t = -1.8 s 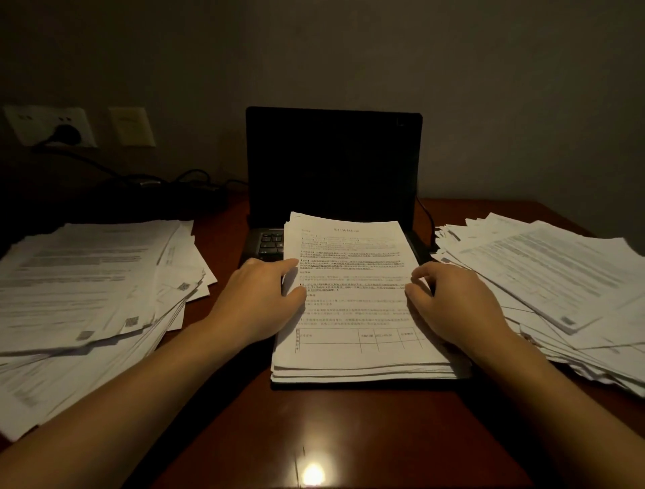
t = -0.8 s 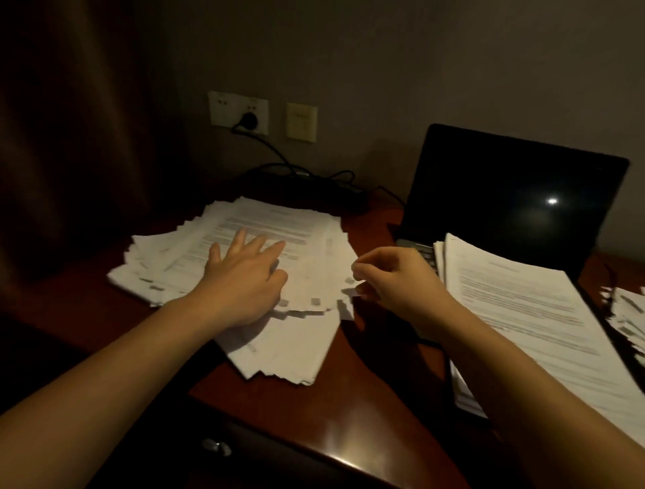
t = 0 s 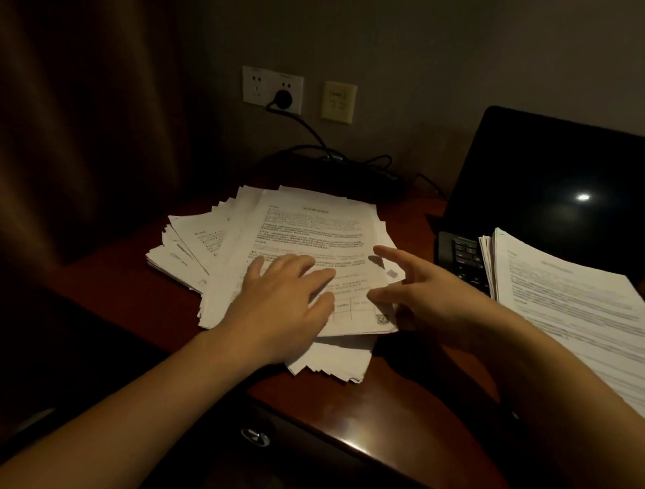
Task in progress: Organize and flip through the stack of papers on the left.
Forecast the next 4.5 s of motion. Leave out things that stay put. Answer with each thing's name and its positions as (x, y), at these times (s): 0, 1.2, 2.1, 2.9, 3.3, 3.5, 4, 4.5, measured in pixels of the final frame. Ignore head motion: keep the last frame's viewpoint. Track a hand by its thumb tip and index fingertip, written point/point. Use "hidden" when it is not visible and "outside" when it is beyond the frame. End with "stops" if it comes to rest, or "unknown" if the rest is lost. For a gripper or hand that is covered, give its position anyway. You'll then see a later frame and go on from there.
printed paper bundle: (307, 260) (321, 267) (327, 264) stops
left hand: (329, 286)/(334, 265) (320, 271)/(340, 217) (351, 314)/(350, 248) (353, 313)/(350, 262) (339, 297)/(361, 261) (354, 319)/(357, 269) (321, 276)/(358, 243) (328, 280)/(336, 218)
right hand: (367, 301)/(371, 243) (383, 295)/(400, 245) (383, 285)/(402, 247) (381, 290)/(401, 248) (382, 298)/(398, 244) (379, 292)/(399, 248) (383, 296)/(395, 252) (386, 299)/(397, 253)

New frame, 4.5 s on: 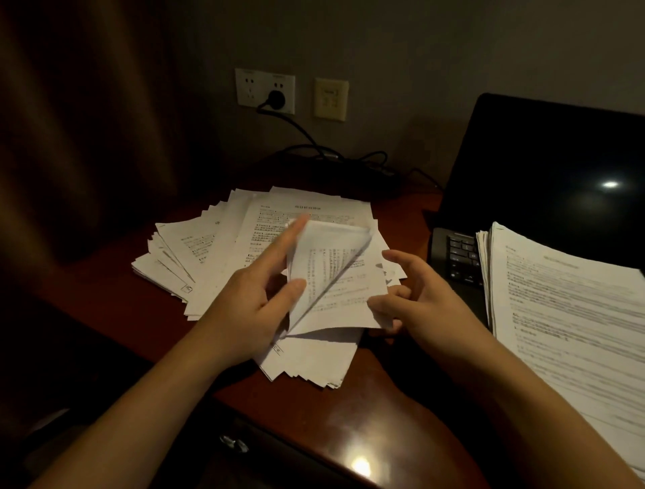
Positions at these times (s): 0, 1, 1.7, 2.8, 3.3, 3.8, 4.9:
printed paper bundle: (305, 262) (338, 282) (359, 245) (352, 170) (355, 174) (520, 234) (593, 357)
left hand: (303, 280)/(307, 216) (336, 309)/(341, 233) (293, 233)/(290, 218) (289, 199)/(282, 177) (296, 208)/(278, 158) (441, 219)/(437, 165) (533, 322)/(513, 281)
right hand: (367, 298)/(380, 250) (403, 243)/(376, 270) (423, 266)/(415, 238) (381, 217)/(417, 173) (398, 218)/(409, 196) (579, 269)/(601, 240) outside

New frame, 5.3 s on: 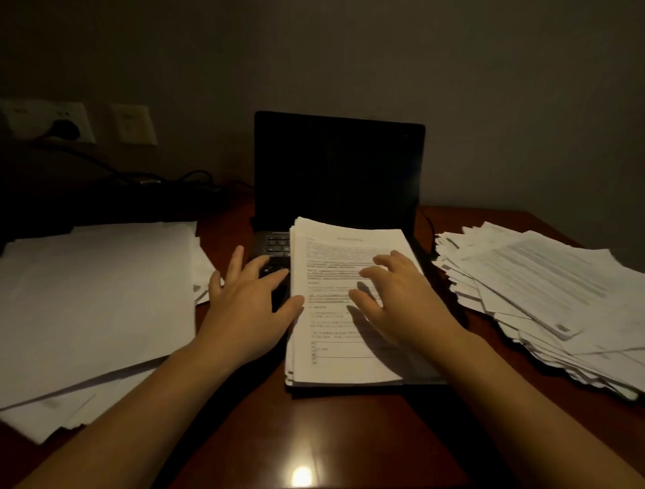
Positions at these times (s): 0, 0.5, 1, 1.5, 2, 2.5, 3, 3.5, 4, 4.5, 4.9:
paper bundle with blank sheets: (101, 302) (101, 302) (117, 304) (144, 290) (89, 301) (86, 307) (76, 307) (78, 307) (69, 307) (70, 300) (66, 302)
left hand: (302, 288)/(290, 256) (111, 308)/(100, 269) (113, 332)/(115, 289) (72, 314)/(66, 272) (148, 357)/(159, 294) (148, 351)/(156, 292) (117, 340)/(134, 301) (121, 349)/(138, 312) (108, 343)/(123, 289) (81, 324)/(104, 275) (113, 339)/(122, 291)
right hand: (350, 285)/(356, 263) (185, 288)/(188, 275) (189, 307)/(198, 256) (209, 293)/(232, 247) (169, 317)/(187, 248) (161, 326)/(180, 255) (167, 321)/(185, 258) (164, 317)/(186, 257) (171, 287)/(189, 241) (182, 305)/(204, 253) (164, 317)/(184, 244)

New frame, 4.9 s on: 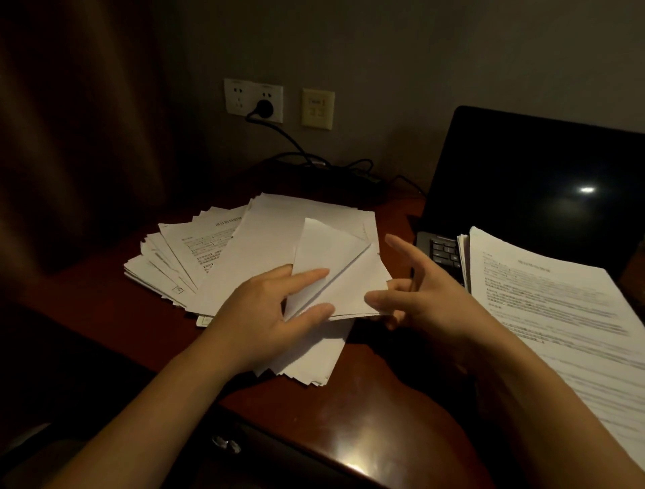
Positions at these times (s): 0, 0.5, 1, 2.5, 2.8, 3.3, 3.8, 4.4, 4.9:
paper bundle with blank sheets: (294, 262) (295, 264) (292, 262) (295, 264) (298, 263) (302, 261) (311, 246) (297, 235) (284, 239)
printed sheet with QR code: hidden hidden hidden (365, 305) (375, 293) (395, 279) (402, 254) (435, 202) (370, 210)
left hand: (331, 308)/(327, 263) (305, 281)/(305, 289) (328, 312)/(330, 277) (311, 284)/(301, 288) (312, 281)/(306, 290) (334, 300)/(340, 283) (268, 222)/(253, 231) (256, 259)/(261, 245) (253, 244)/(261, 237)
right hand: (363, 300)/(383, 232) (362, 301)/(378, 241) (355, 290)/(377, 239) (385, 294)/(381, 295) (395, 292)/(386, 287) (397, 281)/(385, 267) (407, 259)/(395, 240) (465, 237)/(461, 219) (407, 274)/(394, 256)

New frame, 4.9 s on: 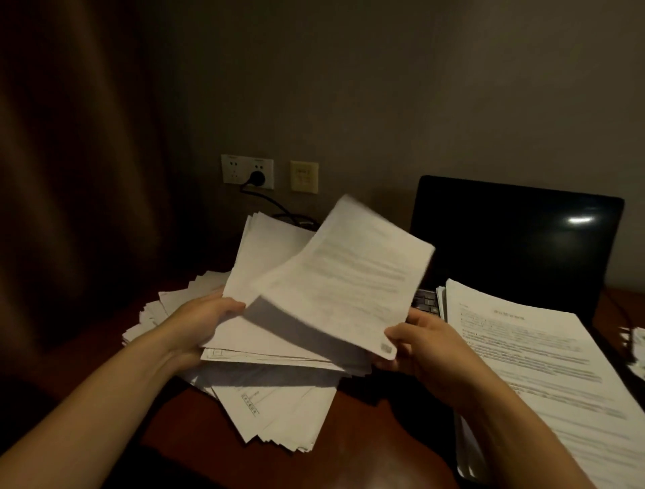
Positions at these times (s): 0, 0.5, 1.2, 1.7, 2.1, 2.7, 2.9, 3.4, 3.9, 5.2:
paper bundle with blank sheets: (272, 302) (293, 319) (323, 264) (325, 252) (325, 263) (326, 265) (343, 277) (464, 333) (540, 397) (525, 370)
printed sheet with QR code: (348, 274) (311, 324) (328, 268) (322, 254) (331, 267) (329, 267) (345, 280) (464, 333) (540, 397) (525, 370)
left hand: (242, 309)/(250, 302) (263, 325)/(271, 310) (262, 296)/(265, 267) (280, 245)/(273, 222) (272, 261)/(234, 207) (275, 276)/(250, 222) (288, 278)/(260, 215) (403, 307)/(385, 253) (467, 351)/(477, 315) (449, 352)/(424, 309)
right hand: (385, 333)/(372, 316) (376, 343)/(365, 334) (367, 305)/(377, 282) (367, 264)/(379, 243) (369, 291)/(385, 272) (369, 285)/(381, 258) (387, 282)/(424, 227) (525, 316)/(534, 273) (606, 383)/(596, 347) (508, 359)/(509, 331)

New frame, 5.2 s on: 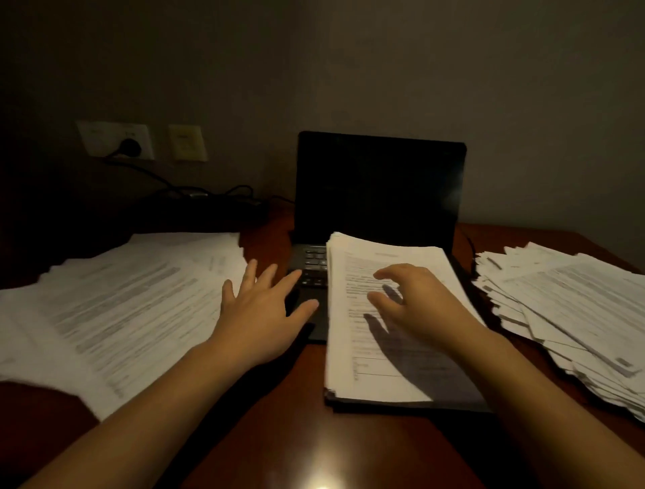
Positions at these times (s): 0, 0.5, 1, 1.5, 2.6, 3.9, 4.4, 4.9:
loose printed paper bundle: (136, 318) (136, 318) (186, 323) (175, 321) (166, 316) (167, 317) (167, 317) (178, 314)
left hand: (316, 294)/(298, 260) (139, 319)/(131, 289) (113, 328)/(136, 296) (170, 376)/(167, 306) (116, 332)/(131, 300) (96, 330)/(115, 284) (117, 337)/(125, 290) (132, 371)/(144, 316)
right hand: (367, 290)/(372, 267) (217, 300)/(223, 276) (197, 329)/(204, 335) (189, 355)/(203, 287) (201, 329)/(212, 279) (191, 329)/(204, 276) (193, 318)/(211, 272) (181, 312)/(206, 269)

